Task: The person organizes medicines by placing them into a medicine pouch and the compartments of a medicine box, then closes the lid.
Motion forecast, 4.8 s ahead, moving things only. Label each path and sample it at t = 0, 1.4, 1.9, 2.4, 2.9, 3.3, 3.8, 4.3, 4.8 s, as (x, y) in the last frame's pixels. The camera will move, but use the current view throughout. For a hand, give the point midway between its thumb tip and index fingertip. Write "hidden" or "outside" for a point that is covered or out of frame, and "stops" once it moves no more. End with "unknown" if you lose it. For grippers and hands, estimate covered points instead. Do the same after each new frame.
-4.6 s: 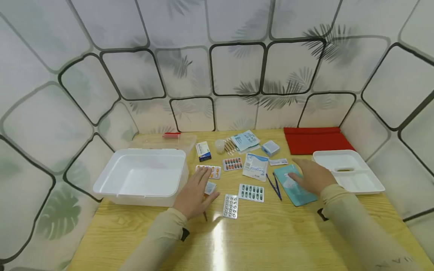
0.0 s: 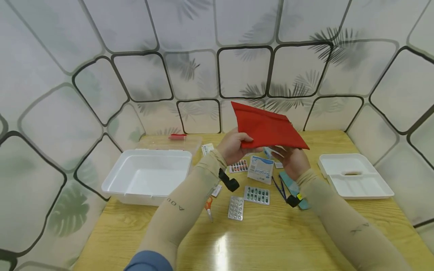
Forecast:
red zippered medicine pouch: (267, 129) (262, 176) (272, 165) (255, 160) (246, 159) (247, 161) (246, 163) (245, 163) (257, 167)
left hand: (254, 131) (226, 173) (229, 168) (266, 170) (263, 172) (265, 175) (268, 178) (265, 177) (257, 173)
right hand: (281, 136) (293, 162) (289, 159) (271, 165) (263, 173) (262, 172) (266, 174) (267, 174) (279, 168)

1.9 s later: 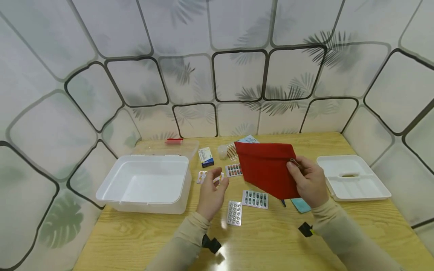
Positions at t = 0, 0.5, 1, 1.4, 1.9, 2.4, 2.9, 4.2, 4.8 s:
red zippered medicine pouch: (269, 169) (251, 164) (242, 163) (243, 165) (243, 167) (241, 168) (253, 171) (257, 170) (265, 167)
left hand: (226, 173) (262, 174) (260, 176) (261, 179) (264, 183) (262, 182) (254, 177) (234, 170) (219, 167)
right hand: (286, 162) (267, 168) (260, 177) (259, 177) (262, 179) (264, 178) (276, 172) (296, 159) (310, 152)

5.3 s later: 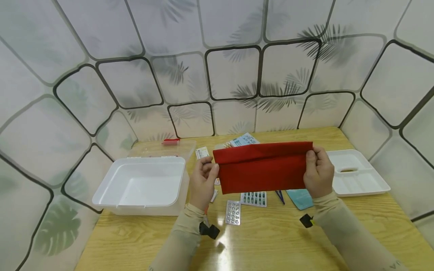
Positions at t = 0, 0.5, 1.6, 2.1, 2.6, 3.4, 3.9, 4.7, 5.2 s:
red zippered medicine pouch: (262, 167) (256, 171) (243, 173) (235, 168) (232, 167) (231, 169) (231, 169) (229, 171) (230, 173)
teal flat sachet: (298, 197) (298, 197) (298, 197) (298, 197) (298, 197) (293, 190) (295, 191) (295, 175) (297, 155)
left hand: (216, 162) (223, 167) (216, 168) (206, 165) (204, 164) (204, 165) (204, 166) stops
right hand: (307, 149) (295, 156) (276, 161) (286, 156) (298, 176) (306, 192) (307, 190) (311, 170) (315, 155)

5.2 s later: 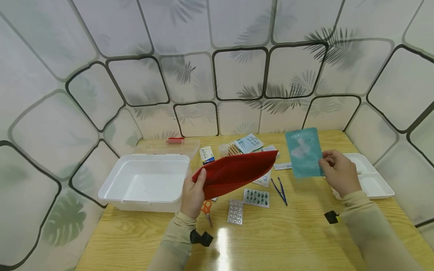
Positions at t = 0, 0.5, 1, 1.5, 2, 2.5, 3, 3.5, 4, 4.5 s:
red zippered medicine pouch: (235, 172) (243, 177) (245, 179) (244, 184) (252, 180) (256, 183) (255, 182) (253, 182) (245, 174) (249, 177)
teal flat sachet: (305, 153) (315, 140) (298, 147) (267, 174) (261, 185) (260, 190) (259, 190) (255, 186) (260, 175) (257, 178)
left hand: (209, 167) (217, 169) (221, 169) (226, 171) (230, 172) (235, 175) (233, 176) (229, 174) (218, 169) (224, 172)
right hand: (320, 157) (328, 148) (312, 151) (282, 167) (272, 180) (266, 187) (267, 183) (264, 184) (277, 164) (283, 154)

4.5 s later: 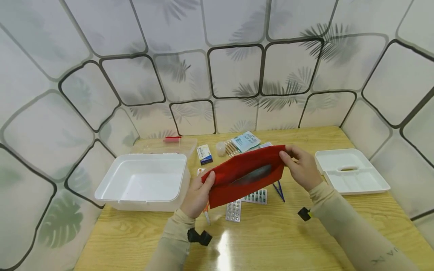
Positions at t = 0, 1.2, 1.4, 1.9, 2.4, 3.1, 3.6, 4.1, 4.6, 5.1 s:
red zippered medicine pouch: (245, 175) (237, 181) (240, 183) (246, 192) (246, 192) (242, 190) (239, 189) (240, 190) (242, 187) (241, 183)
teal flat sachet: (252, 176) (246, 180) (247, 184) (250, 197) (250, 197) (247, 196) (246, 195) (246, 195) (248, 193) (248, 188)
light blue and white printed packets: (245, 142) (245, 142) (245, 142) (245, 142) (245, 142) (244, 140) (244, 140) (248, 137) (255, 125) (268, 116)
left hand: (220, 171) (216, 175) (217, 177) (218, 183) (218, 183) (217, 182) (216, 182) (216, 181) (217, 179) (215, 175)
right hand: (279, 152) (279, 142) (278, 135) (270, 131) (251, 140) (255, 145) (255, 146) (259, 145) (268, 131) (281, 123)

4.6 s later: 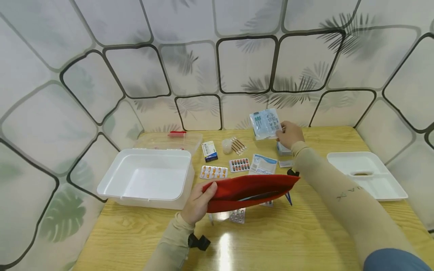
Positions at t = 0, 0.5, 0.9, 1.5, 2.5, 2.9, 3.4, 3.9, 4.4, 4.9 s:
red zippered medicine pouch: (249, 191) (249, 187) (247, 185) (248, 184) (247, 182) (249, 186) (251, 188) (247, 185) (235, 169) (225, 163)
light blue and white printed packets: (265, 123) (280, 116) (287, 121) (271, 160) (259, 183) (255, 190) (254, 193) (250, 188) (241, 169) (234, 161)
left hand: (223, 181) (221, 177) (220, 175) (221, 173) (224, 173) (227, 175) (228, 176) (221, 172) (205, 162) (197, 160)
right hand: (278, 130) (294, 123) (300, 131) (292, 160) (276, 177) (268, 187) (265, 188) (266, 183) (280, 166) (284, 156)

